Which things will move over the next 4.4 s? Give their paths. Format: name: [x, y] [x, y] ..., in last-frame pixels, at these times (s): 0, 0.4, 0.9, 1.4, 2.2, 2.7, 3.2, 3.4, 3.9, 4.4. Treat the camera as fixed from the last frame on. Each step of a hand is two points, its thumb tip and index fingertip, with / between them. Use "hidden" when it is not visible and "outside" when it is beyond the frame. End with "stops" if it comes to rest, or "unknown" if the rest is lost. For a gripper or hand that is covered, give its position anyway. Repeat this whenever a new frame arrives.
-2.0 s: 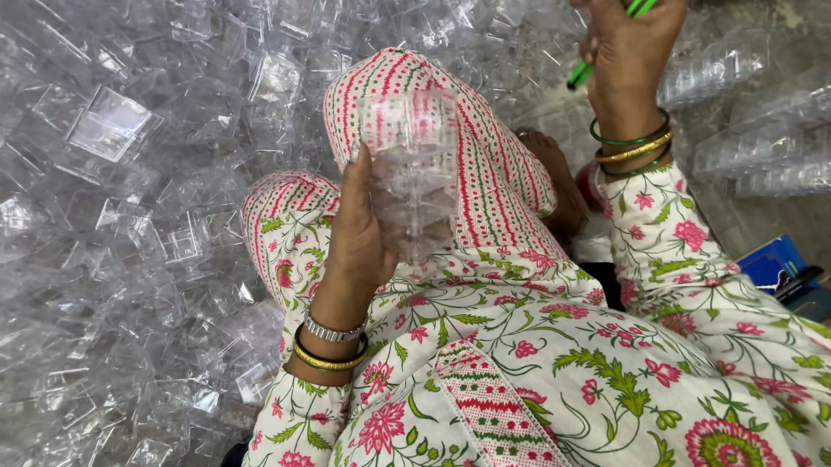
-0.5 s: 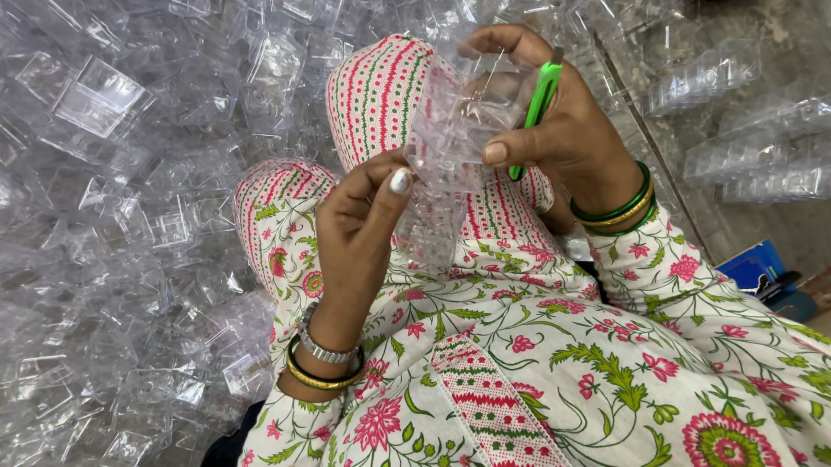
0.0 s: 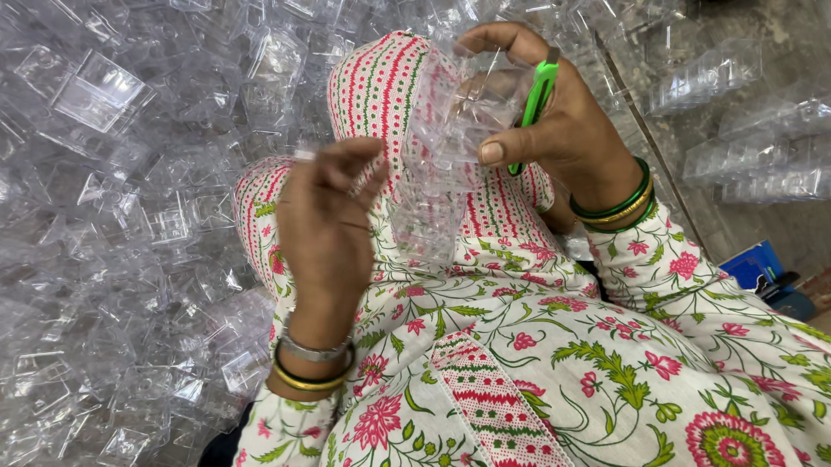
green utility knife: [534, 110] [541, 103] [545, 93] [507, 172] [689, 161] [677, 171] [608, 116] [592, 95] [582, 99] [462, 71]
stack of clear plastic containers: [444, 162] [474, 123] [482, 113] [543, 103] [712, 123] [713, 129] [712, 115] stops
stack of clear plastic containers: hidden hidden hidden hidden hidden hidden hidden hidden [519, 111] [425, 176]
left hand: [313, 160]/[333, 181] [461, 242]/[408, 145] [455, 220]/[362, 114] [459, 218]/[393, 127] [401, 217]/[358, 147] [400, 223]/[362, 158] [410, 217]/[392, 167] [403, 218]/[386, 173] [436, 196]/[415, 139] [450, 205]/[403, 134]
right hand: [485, 162]/[472, 44] [506, 90]/[499, 30] [471, 146]/[473, 29] [456, 227]/[466, 156] [656, 151]/[702, 136] [646, 150]/[678, 152] [589, 114]/[607, 108] [574, 93]/[601, 76] [543, 103]/[550, 68] [445, 80]/[449, 62]

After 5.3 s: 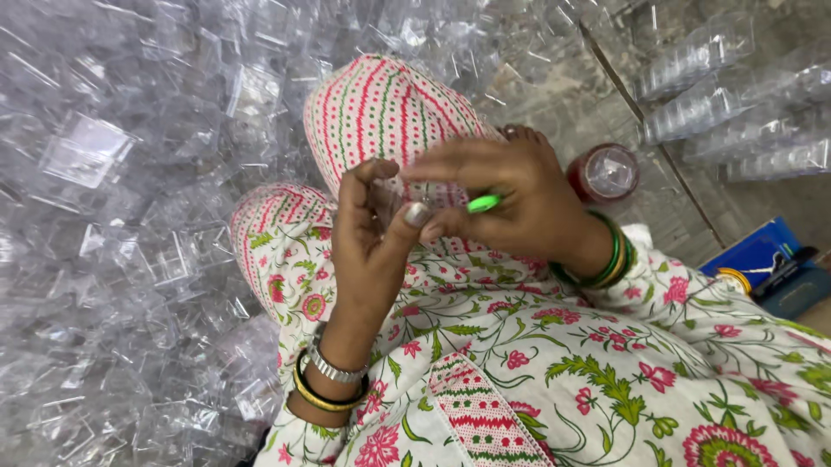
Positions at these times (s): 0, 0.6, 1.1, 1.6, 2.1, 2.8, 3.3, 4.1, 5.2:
green utility knife: [483, 204] [535, 225] [505, 262] [498, 247] [493, 254] [514, 183] [496, 109] [407, 191] [418, 200]
stack of clear plastic containers: [415, 201] [434, 260] [414, 257] [411, 239] [413, 267] [399, 180] [370, 190] [333, 173] [353, 176]
left hand: [409, 201]/[392, 168] [419, 271]/[414, 198] [412, 262]/[398, 224] [389, 231]/[395, 229] [396, 255]/[402, 258] [332, 201]/[357, 205] [277, 160]/[387, 141] [350, 185]/[302, 140] [384, 191]/[311, 152]
right hand: [439, 222]/[427, 180] [483, 269]/[465, 254] [465, 283]/[437, 270] [464, 277]/[439, 270] [472, 295]/[444, 286] [473, 200]/[445, 204] [426, 143]/[418, 116] [385, 240]/[406, 190] [387, 239]/[397, 206]

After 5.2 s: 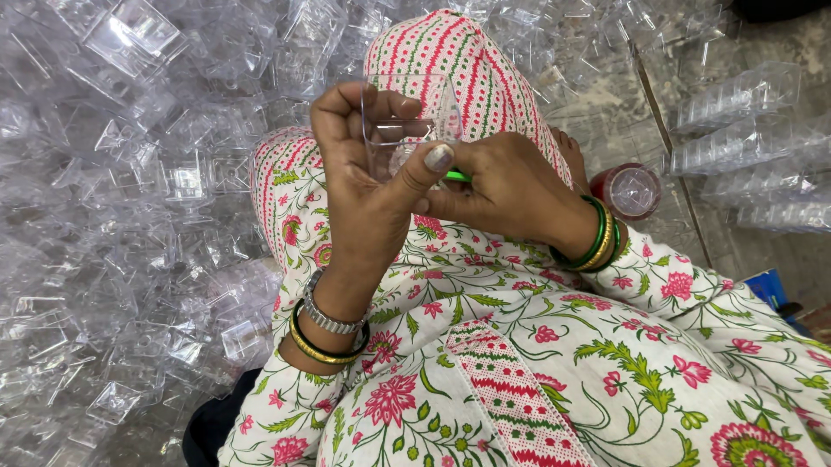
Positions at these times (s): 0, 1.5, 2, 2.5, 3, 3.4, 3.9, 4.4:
green utility knife: [456, 175] [539, 59] [574, 74] [579, 111] [543, 135] [550, 140] [558, 101] [565, 78]
stack of clear plastic containers: [409, 130] [398, 142] [414, 132] [462, 135] [447, 147] [450, 159] [424, 168] [417, 166]
left hand: [438, 151]/[371, 96] [331, 117]/[375, 91] [419, 152]/[397, 86] [472, 182]/[436, 84] [462, 178]/[418, 84] [446, 177]/[397, 80] [395, 140]/[409, 93] [360, 122]/[420, 99]
right hand: [417, 206]/[432, 177] [512, 72]/[529, 30] [555, 80]/[567, 67] [525, 116]/[523, 102] [495, 146]/[488, 63] [516, 149]/[508, 101] [539, 103]/[542, 110] [536, 84]/[540, 74]

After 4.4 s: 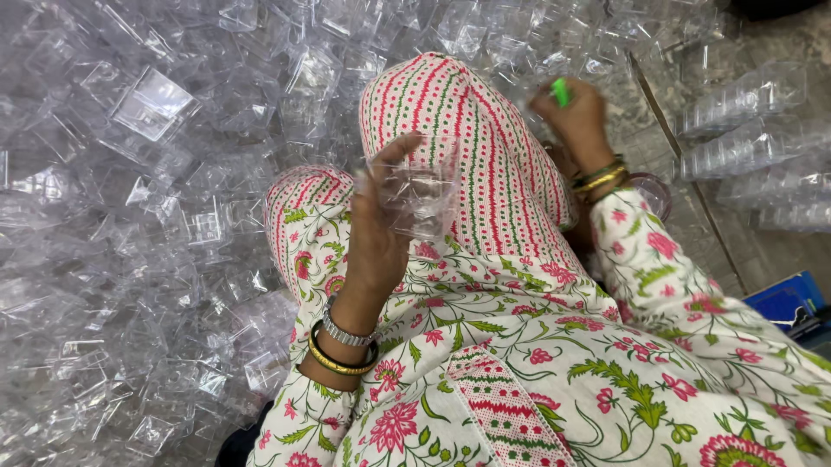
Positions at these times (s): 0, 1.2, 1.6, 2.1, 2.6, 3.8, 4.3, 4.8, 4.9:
green utility knife: [561, 92] [532, 117] [582, 73] [556, 44] [507, 97] [530, 131] [570, 87] [558, 102] [557, 103]
stack of clear plastic containers: [415, 197] [437, 163] [440, 169] [458, 175] [422, 184] [402, 174] [386, 167] [398, 175] [401, 173]
left hand: [357, 163]/[414, 134] [455, 198]/[399, 127] [463, 203]/[412, 136] [458, 226]/[421, 150] [435, 214]/[376, 132] [423, 191]/[349, 114] [303, 173]/[375, 134] [347, 165]/[390, 132] [346, 163]/[396, 132]
right hand: [532, 101]/[536, 90] [512, 120]/[517, 89] [561, 59]/[560, 58] [519, 41]/[504, 49] [523, 86]/[487, 107] [515, 134]/[519, 127] [559, 96]/[574, 67] [536, 117]/[561, 91] [534, 116]/[563, 91]

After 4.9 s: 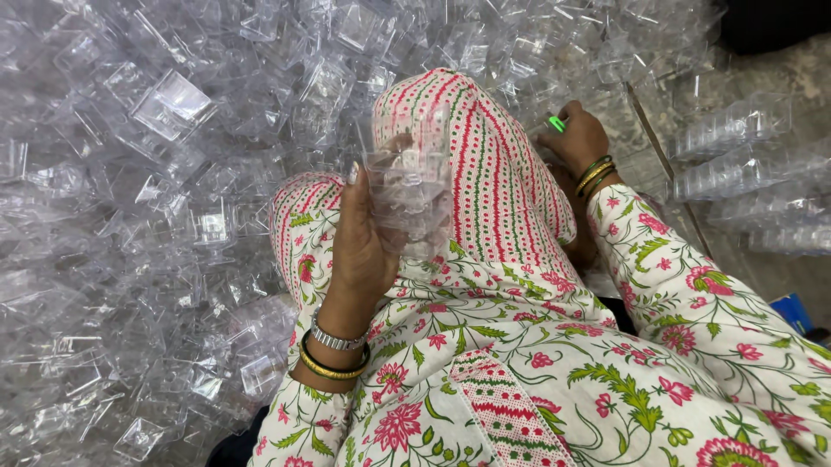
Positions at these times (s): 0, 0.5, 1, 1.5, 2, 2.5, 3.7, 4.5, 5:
green utility knife: [556, 125] [598, 120] [596, 109] [535, 110] [557, 157] [565, 146] [494, 154] [529, 145] [539, 150]
stack of clear plastic containers: [408, 184] [420, 200] [444, 212] [485, 210] [474, 191] [463, 170] [424, 165] [427, 162] [440, 155]
left hand: [356, 172]/[404, 145] [387, 192]/[402, 149] [413, 214]/[414, 172] [462, 254]/[436, 167] [467, 240]/[416, 144] [441, 225]/[408, 144] [415, 212]/[407, 159] [438, 202]/[327, 163] [445, 203]/[355, 161]
right hand: [534, 137]/[562, 114] [573, 101]/[568, 109] [594, 77]/[546, 79] [496, 175]/[459, 112] [498, 179]/[490, 161] [505, 193]/[497, 170] [486, 185]/[496, 166] [474, 191]/[490, 82] [487, 154]/[502, 65]

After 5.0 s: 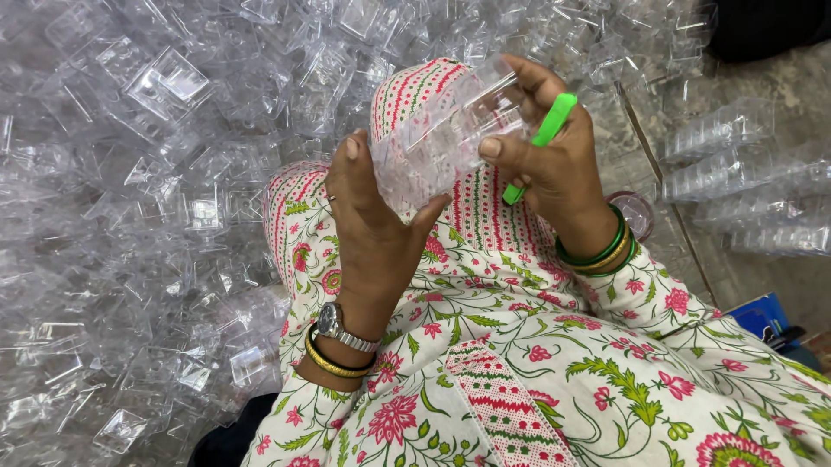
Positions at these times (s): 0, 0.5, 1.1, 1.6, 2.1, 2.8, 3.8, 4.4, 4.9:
green utility knife: [540, 145] [552, 136] [561, 200] [707, 191] [712, 259] [633, 217] [544, 127] [573, 128] [598, 90]
stack of clear plastic containers: [444, 140] [463, 136] [557, 130] [714, 153] [734, 225] [731, 202] stops
stack of clear plastic containers: hidden hidden hidden hidden hidden hidden [449, 195] [444, 169] [450, 201]
left hand: [443, 196]/[355, 145] [429, 199]/[355, 138] [483, 246]/[466, 143] [412, 225]/[380, 155] [397, 214]/[370, 157] [391, 206]/[379, 173] [460, 236]/[427, 145] [445, 215]/[407, 141] [472, 253]/[447, 163]
right hand: [488, 146]/[505, 59] [498, 165]/[505, 75] [516, 249]/[509, 167] [663, 179]/[704, 161] [687, 238]/[716, 236] [619, 208]/[630, 217] [517, 139]/[536, 135] [540, 130]/[527, 123] [552, 104]/[546, 89]

